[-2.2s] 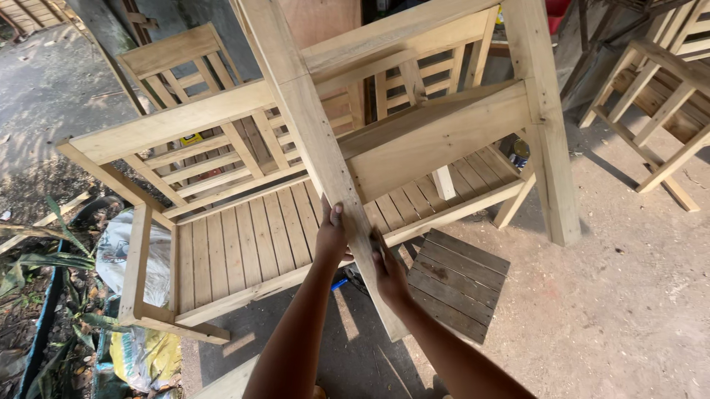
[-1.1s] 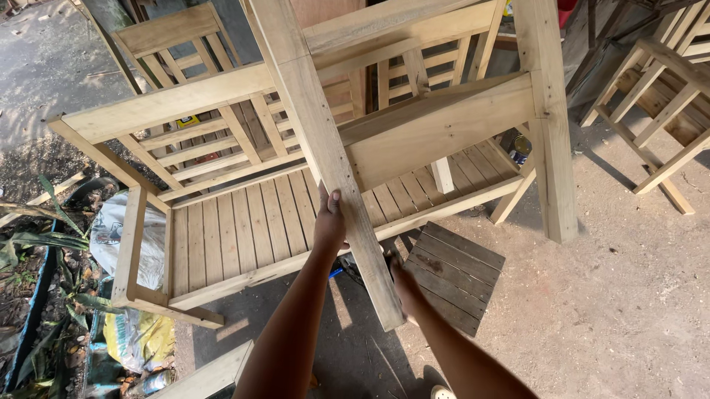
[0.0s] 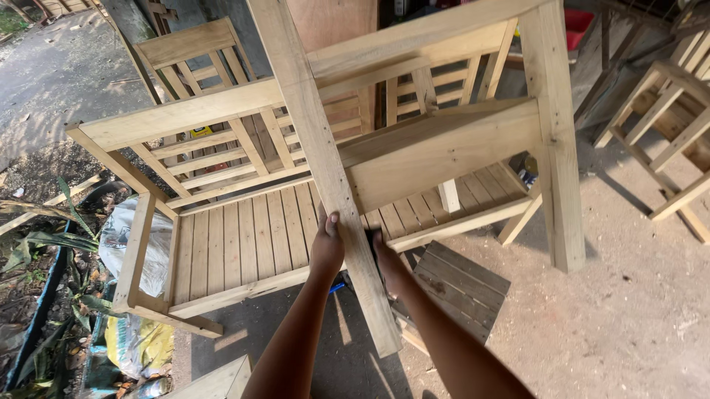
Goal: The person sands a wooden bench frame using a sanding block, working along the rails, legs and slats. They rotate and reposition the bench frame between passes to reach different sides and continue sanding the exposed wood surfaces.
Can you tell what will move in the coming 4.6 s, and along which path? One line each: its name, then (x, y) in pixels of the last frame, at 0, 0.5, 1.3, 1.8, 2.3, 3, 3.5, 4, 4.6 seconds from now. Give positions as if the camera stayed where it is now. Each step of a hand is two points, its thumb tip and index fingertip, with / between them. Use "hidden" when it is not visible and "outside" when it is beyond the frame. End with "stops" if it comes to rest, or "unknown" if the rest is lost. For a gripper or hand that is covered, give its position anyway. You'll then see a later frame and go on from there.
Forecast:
dark sandpaper sanding block: (374, 238) (384, 277) (373, 252) (371, 246) (379, 273) (390, 300) (382, 271) (384, 280) (366, 233)
left hand: (334, 211)/(326, 199) (331, 212)/(321, 201) (327, 204)/(317, 195) (348, 258)/(332, 242) (349, 263)/(339, 251) (346, 273)/(341, 264) (346, 276)/(347, 271) stops
right hand: (373, 226)/(356, 239) (383, 265)/(378, 263) (374, 242)/(357, 256) (376, 242)/(368, 241) (384, 267)/(365, 275) (393, 289)/(385, 281) (380, 263)/(377, 265) (375, 269)/(368, 271) (369, 236)/(361, 246)

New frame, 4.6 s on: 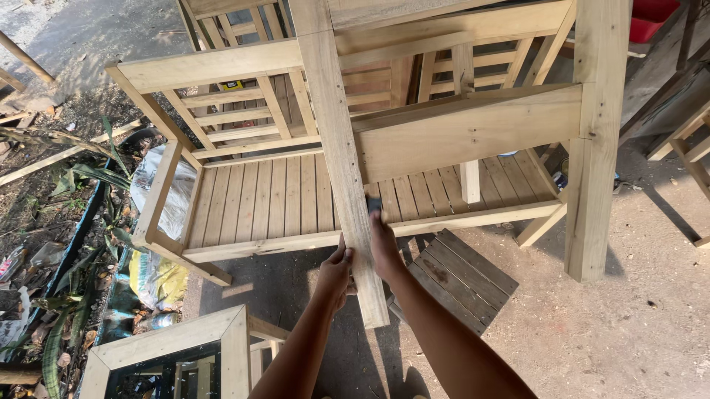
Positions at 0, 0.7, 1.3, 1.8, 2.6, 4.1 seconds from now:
dark sandpaper sanding block: (374, 207) (386, 271) (383, 266) (385, 277) (381, 239) (356, 293)
left hand: (348, 250)/(348, 242) (348, 248)/(350, 243) (346, 247)/(350, 242) (350, 249)/(352, 247) (342, 227)/(349, 227) (353, 275)/(363, 275)
right hand: (375, 210)/(368, 220) (383, 257)/(369, 256) (381, 257)/(361, 260) (384, 261)/(366, 266) (390, 217)/(379, 237) (347, 204)/(345, 170)

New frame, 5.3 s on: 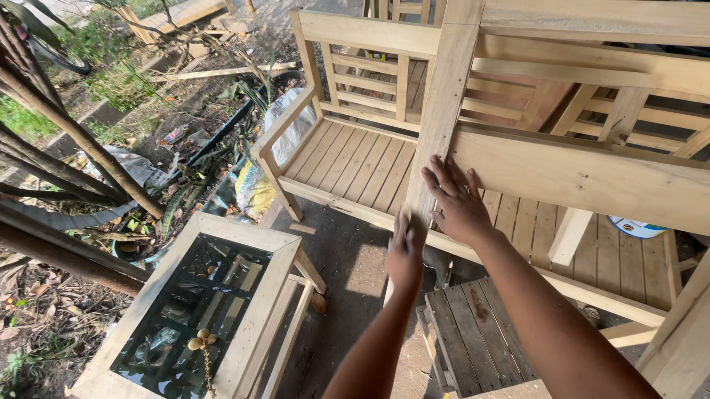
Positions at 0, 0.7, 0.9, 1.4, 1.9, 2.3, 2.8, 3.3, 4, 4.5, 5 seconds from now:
dark sandpaper sanding block: (404, 231) (402, 243) (401, 272) (400, 286) (401, 278) (411, 233) (410, 253) (400, 281) (390, 289) (384, 264) (382, 286)
left hand: (411, 232)/(400, 213) (408, 243)/(394, 224) (410, 255)/(401, 231) (415, 286)/(414, 256) (405, 267)/(405, 263) (421, 227)/(426, 224) (419, 251)/(422, 252) (400, 272)/(405, 268) (385, 286)/(387, 280) (388, 265)/(387, 264) (379, 284)/(380, 278)
right hand: (430, 215)/(426, 170) (456, 222)/(469, 167) (450, 225)/(463, 165) (460, 230)/(462, 172) stops

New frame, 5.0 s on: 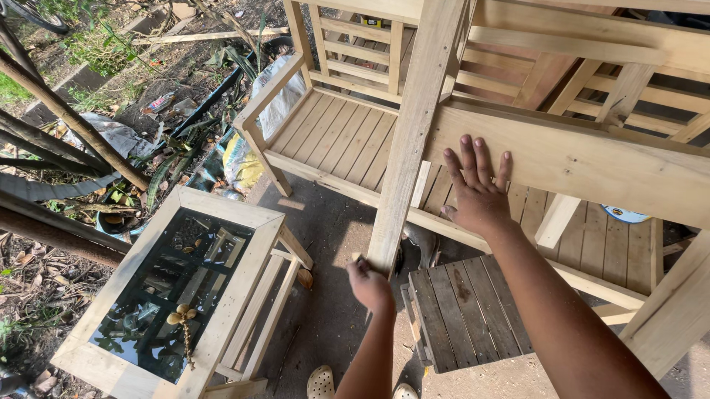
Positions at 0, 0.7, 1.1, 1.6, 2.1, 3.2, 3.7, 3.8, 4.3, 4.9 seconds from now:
dark sandpaper sanding block: (364, 266) (391, 307) (391, 304) (369, 293) (390, 295) (388, 286) (385, 277) (388, 266) (397, 242) (404, 211)
left hand: (360, 264)/(362, 258) (347, 279)/(362, 279) (342, 273)/(361, 276) (332, 268)/(358, 274) (377, 281)/(374, 279) (384, 272)/(392, 272) (382, 267)/(387, 264) (385, 252)/(395, 251) (390, 227)/(399, 228) (404, 194)/(411, 199)
right hand: (442, 210)/(449, 149) (440, 208)/(446, 150) (442, 207)/(448, 149) (442, 209)/(448, 148) (444, 208)/(449, 147) (442, 210)/(447, 150) (442, 209)/(443, 152) (444, 206)/(442, 150) (446, 206)/(440, 153) (457, 202)/(445, 158)

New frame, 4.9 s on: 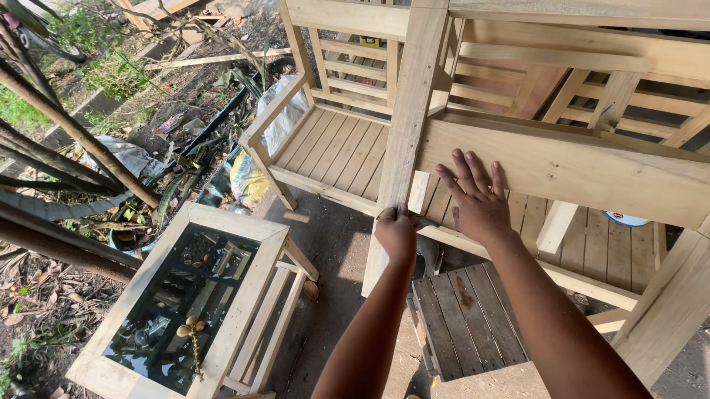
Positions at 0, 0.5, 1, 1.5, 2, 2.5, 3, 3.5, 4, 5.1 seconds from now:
dark sandpaper sanding block: (403, 219) (434, 176) (442, 158) (402, 141) (402, 127) (402, 139) (402, 169) (397, 169) (401, 153) (398, 181)
left hand: (402, 203)/(410, 208) (427, 141)/(428, 144) (434, 118)/(433, 122) (431, 148)/(430, 127) (426, 139)/(434, 122) (419, 158)/(426, 141) (420, 172)/(426, 162) (422, 173)/(427, 158) (422, 167)/(421, 157) (413, 195)/(419, 180)
right hand: (455, 210)/(441, 167) (464, 162)/(474, 123) (469, 156)/(480, 126) (463, 152)/(480, 127) (466, 155)/(483, 131) (465, 152)/(484, 130) (464, 152)/(482, 128) (462, 153)/(480, 129) (460, 152)/(479, 127) (456, 156)/(477, 125)

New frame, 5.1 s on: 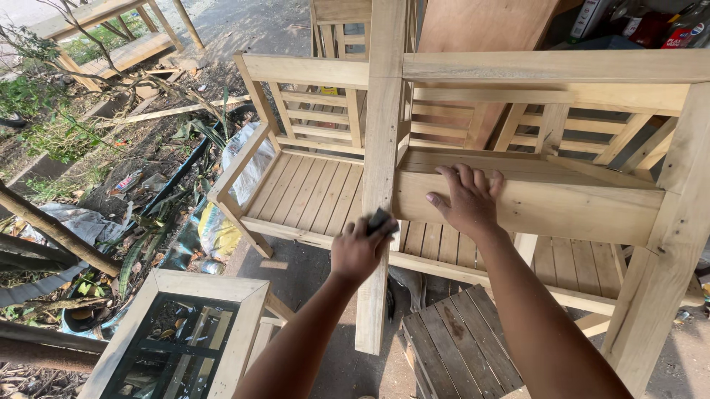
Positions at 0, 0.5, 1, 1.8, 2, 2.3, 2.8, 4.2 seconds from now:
dark sandpaper sanding block: (375, 225) (377, 240) (374, 265) (370, 209) (366, 261) (370, 200) (367, 109) (385, 117)
left hand: (392, 237)/(395, 222) (399, 238)/(401, 216) (390, 261)/(397, 239) (385, 209)/(384, 186) (385, 253)/(380, 231) (388, 200)/(380, 177) (381, 113)/(379, 88) (395, 138)/(399, 116)
right hand: (426, 195)/(441, 165) (428, 197)/(443, 168) (432, 198)/(446, 171) (430, 190)/(446, 161) (431, 190)/(447, 160) (432, 196)/(447, 167) (410, 148)/(423, 171) (418, 150)/(436, 179)

